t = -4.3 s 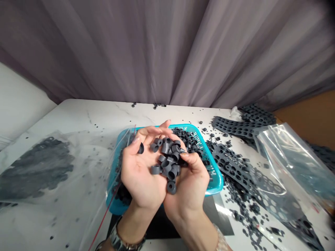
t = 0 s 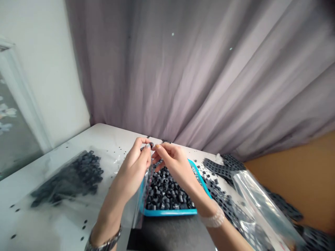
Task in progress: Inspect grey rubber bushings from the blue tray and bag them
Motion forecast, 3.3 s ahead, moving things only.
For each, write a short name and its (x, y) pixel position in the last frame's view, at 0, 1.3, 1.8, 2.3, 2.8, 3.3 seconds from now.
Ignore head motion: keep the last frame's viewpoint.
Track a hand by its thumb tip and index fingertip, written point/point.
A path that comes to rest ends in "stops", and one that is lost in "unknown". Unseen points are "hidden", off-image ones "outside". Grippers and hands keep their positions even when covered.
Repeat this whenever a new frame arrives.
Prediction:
handful of grey rubber bushings: (147, 147) (173, 180) (172, 176) (178, 172) (188, 175) (196, 178)
single grey rubber bushing: hidden (209, 171) (218, 183) hidden hidden hidden
left hand: (153, 148)/(152, 145) (178, 165)/(179, 160) (173, 164)/(175, 157) (178, 159)/(183, 152) (183, 159)/(192, 153) (186, 159)/(201, 158)
right hand: (155, 145)/(150, 152) (209, 172)/(200, 167) (221, 185)/(215, 181) (208, 172)/(202, 163) (200, 173)/(196, 165) (198, 174)/(199, 172)

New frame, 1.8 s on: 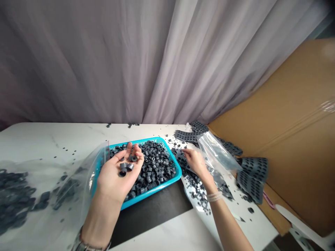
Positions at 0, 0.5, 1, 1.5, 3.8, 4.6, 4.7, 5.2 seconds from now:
clear zip bag of grey bushings: (39, 197) (39, 197) (39, 197) (39, 197) (38, 193) (25, 208) stops
handful of grey rubber bushings: (127, 166) (129, 161) (135, 164) (143, 164) hidden hidden hidden hidden
large handful of grey rubber bushings: hidden hidden hidden hidden hidden (149, 152) (151, 149) (136, 160)
left hand: (126, 153)/(128, 144) (125, 147)/(135, 135) (126, 146)/(140, 135) (127, 146)/(151, 137) (35, 150)/(40, 144) (132, 149)/(132, 141) (133, 151)/(132, 144) (132, 154)/(135, 150)
right hand: (186, 152)/(181, 150) (163, 151)/(157, 142) (155, 153)/(149, 146) (155, 155)/(154, 152) (132, 142)/(127, 136) (153, 154)/(144, 151) (154, 151)/(146, 148) (141, 163)/(126, 155)

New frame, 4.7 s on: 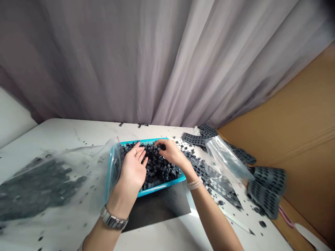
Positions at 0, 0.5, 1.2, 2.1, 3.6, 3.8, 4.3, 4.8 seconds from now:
large handful of grey rubber bushings: (159, 149) (145, 157) (147, 157) (132, 153) (131, 154) (132, 153) (133, 154) (141, 156)
small bunch of grey rubber bushings: hidden hidden hidden (158, 153) (160, 148) (159, 148) (159, 152) (151, 144)
left hand: (143, 148)/(142, 141) (142, 151)/(145, 147) (143, 149)/(146, 141) (126, 147)/(130, 135) (126, 147)/(131, 136) (128, 146)/(132, 135) (128, 147)/(132, 137) (137, 147)/(144, 138)
right hand: (162, 150)/(154, 147) (150, 159)/(137, 151) (163, 148)/(160, 137) (158, 149)/(155, 138) (158, 148)/(155, 132) (158, 143)/(154, 133) (164, 140)/(155, 134) (155, 142)/(152, 138)

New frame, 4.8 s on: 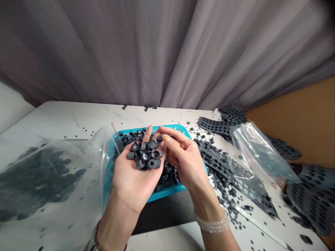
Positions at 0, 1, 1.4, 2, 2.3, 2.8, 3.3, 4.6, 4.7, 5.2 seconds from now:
large handful of grey rubber bushings: (146, 154) (140, 157) (137, 154) (138, 154) (140, 155) (138, 155) (143, 156) (144, 157) (144, 157) (133, 153)
small bunch of grey rubber bushings: (160, 139) (164, 138) (177, 153) (176, 154) hidden hidden hidden (177, 152) (176, 151) (170, 150)
left hand: (140, 141)/(149, 127) (134, 142)/(147, 126) (132, 140)/(143, 125) (131, 142)/(143, 124) (134, 144)/(145, 129) (132, 143)/(143, 127) (137, 146)/(148, 130) (137, 146)/(148, 131) (137, 146)/(148, 132) (127, 144)/(137, 128)
right hand: (166, 136)/(160, 129) (165, 139)/(161, 129) (180, 134)/(171, 141) (152, 159)/(153, 145) (159, 145)/(159, 150) (161, 146)/(159, 152) (168, 137)/(168, 138) (177, 141)/(176, 140) (176, 140)/(175, 139) (166, 138)/(164, 132)

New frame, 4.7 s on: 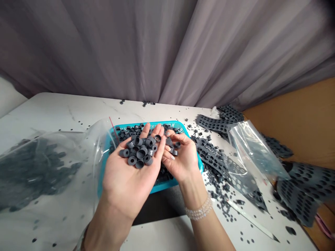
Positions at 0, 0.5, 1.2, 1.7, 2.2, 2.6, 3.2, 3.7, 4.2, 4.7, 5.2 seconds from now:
large handful of grey rubber bushings: (140, 151) (129, 147) (98, 145) outside (32, 149) (106, 148) (123, 147) (123, 147) (123, 147) (129, 147) (132, 147)
small bunch of grey rubber bushings: (173, 146) (167, 145) (156, 149) (31, 194) hidden hidden hidden hidden hidden hidden hidden
small bunch of grey rubber bushings: hidden hidden hidden hidden hidden hidden (151, 151) (157, 148) (164, 149) (159, 152) (159, 150)
left hand: (133, 140)/(145, 126) (123, 138)/(134, 122) (88, 140)/(95, 117) outside (7, 143)/(27, 110) (87, 132)/(110, 108) (108, 134)/(123, 116) (110, 132)/(124, 114) (111, 132)/(123, 115) (116, 133)/(130, 115) (122, 134)/(134, 117)
right hand: (174, 135)/(172, 134) (163, 132)/(161, 127) (153, 134)/(145, 131) outside (57, 143)/(49, 130) (109, 155)/(134, 116) (158, 137)/(152, 123) (156, 138)/(157, 125) (162, 138)/(161, 127) (152, 130)/(152, 125) (153, 132)/(148, 129)

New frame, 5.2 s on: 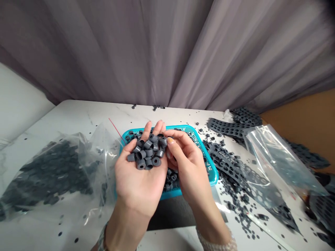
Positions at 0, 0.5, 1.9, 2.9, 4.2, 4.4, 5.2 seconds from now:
small bunch of grey rubber bushings: (175, 156) (175, 155) (178, 153) (177, 151) (171, 164) (171, 158) (168, 152)
left hand: (138, 139)/(149, 122) (138, 138)/(147, 122) (141, 138)/(151, 122) (136, 137)/(153, 118) (135, 136)/(144, 119) (134, 137)/(144, 122) (128, 138)/(140, 125)
right hand: (169, 137)/(163, 134) (171, 138)/(168, 138) (178, 134)/(172, 139) (161, 143)/(171, 130) (177, 147)/(173, 136) (163, 149)/(166, 134) (159, 152)/(164, 136)

